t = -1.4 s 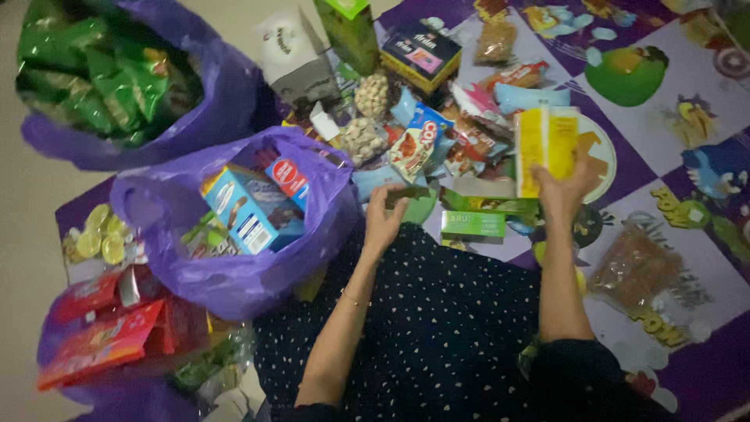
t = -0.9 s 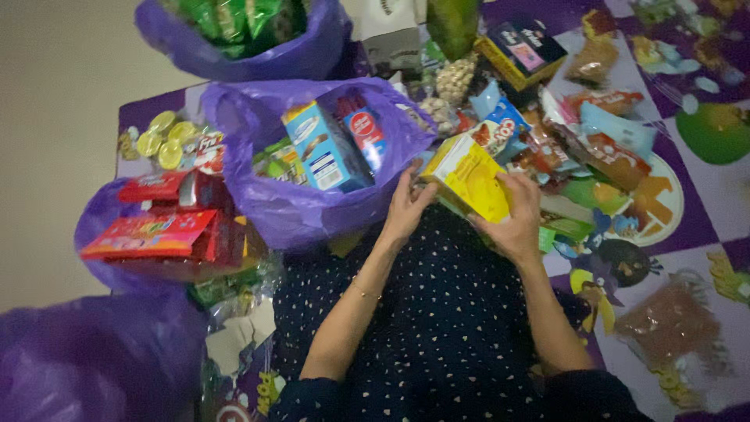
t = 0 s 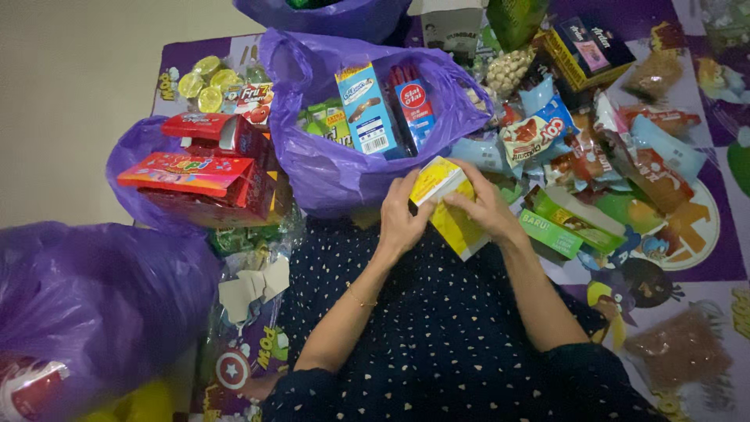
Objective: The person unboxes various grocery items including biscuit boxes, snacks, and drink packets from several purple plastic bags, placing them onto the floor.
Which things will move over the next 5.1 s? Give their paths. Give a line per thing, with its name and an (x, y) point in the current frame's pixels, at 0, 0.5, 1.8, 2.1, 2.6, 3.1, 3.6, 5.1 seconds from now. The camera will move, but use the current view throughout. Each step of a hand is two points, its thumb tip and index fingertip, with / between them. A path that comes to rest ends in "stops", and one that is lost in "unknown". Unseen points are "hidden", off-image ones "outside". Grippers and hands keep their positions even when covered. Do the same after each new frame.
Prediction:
yellow and white snack box: (452, 207) (435, 212) (406, 204) (410, 199) (400, 206) (376, 212) (324, 229) (290, 251)
left hand: (431, 201)/(416, 171) (417, 196)/(406, 176) (382, 190)/(373, 174) (406, 204)/(384, 169) (400, 207)/(381, 169) (381, 218)/(355, 182) (335, 241)/(307, 207) (261, 243)/(261, 239)
right hand: (448, 198)/(449, 164) (433, 193)/(436, 167) (392, 194)/(397, 181) (402, 188)/(408, 181) (402, 192)/(410, 190) (384, 196)/(387, 194) (338, 216)/(340, 224) (285, 247)/(275, 231)

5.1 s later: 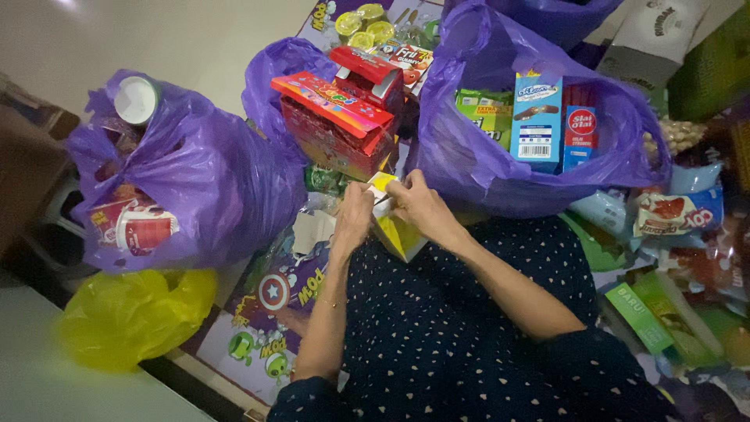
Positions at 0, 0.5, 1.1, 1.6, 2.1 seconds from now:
yellow and white snack box: (393, 217) (386, 218) (401, 222) (408, 225) (393, 216)
left hand: (372, 197)/(371, 194) (362, 197)/(353, 195) (383, 218)/(391, 206) (404, 216)/(396, 191) (396, 204)/(377, 188)
right hand: (391, 211)/(391, 193) (404, 226)/(398, 208) (420, 197)/(428, 195) (416, 211)/(421, 192) (398, 219)/(401, 202)

